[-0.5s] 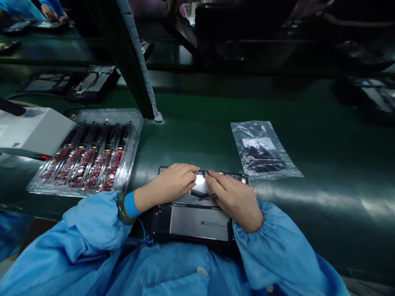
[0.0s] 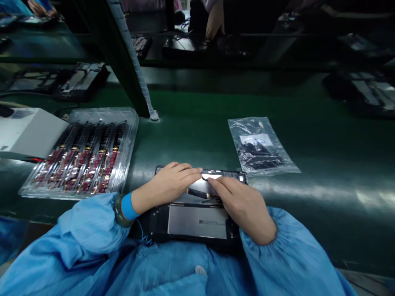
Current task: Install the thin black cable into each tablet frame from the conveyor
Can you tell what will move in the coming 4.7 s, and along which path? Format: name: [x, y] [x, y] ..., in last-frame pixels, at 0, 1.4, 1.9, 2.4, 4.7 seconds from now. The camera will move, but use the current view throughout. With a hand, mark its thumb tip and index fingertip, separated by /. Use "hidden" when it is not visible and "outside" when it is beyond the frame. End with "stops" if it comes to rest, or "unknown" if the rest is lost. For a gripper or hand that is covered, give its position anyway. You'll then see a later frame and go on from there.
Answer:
black tablet frame: [196, 205] [196, 205] [200, 203] [168, 161] [185, 132]
black foam pad: hidden hidden [203, 226] [200, 204] [196, 206]
small black pry tool: hidden hidden [276, 218] [267, 225] [280, 214]
left hand: [189, 182]/[201, 176] [190, 182]/[201, 177] [197, 165]/[190, 164] [199, 190]/[193, 199] [183, 154]/[184, 171]
right hand: [220, 187]/[209, 180] [237, 192]/[224, 181] [259, 205]/[251, 206] [244, 223]/[234, 198] [263, 207]/[243, 207]

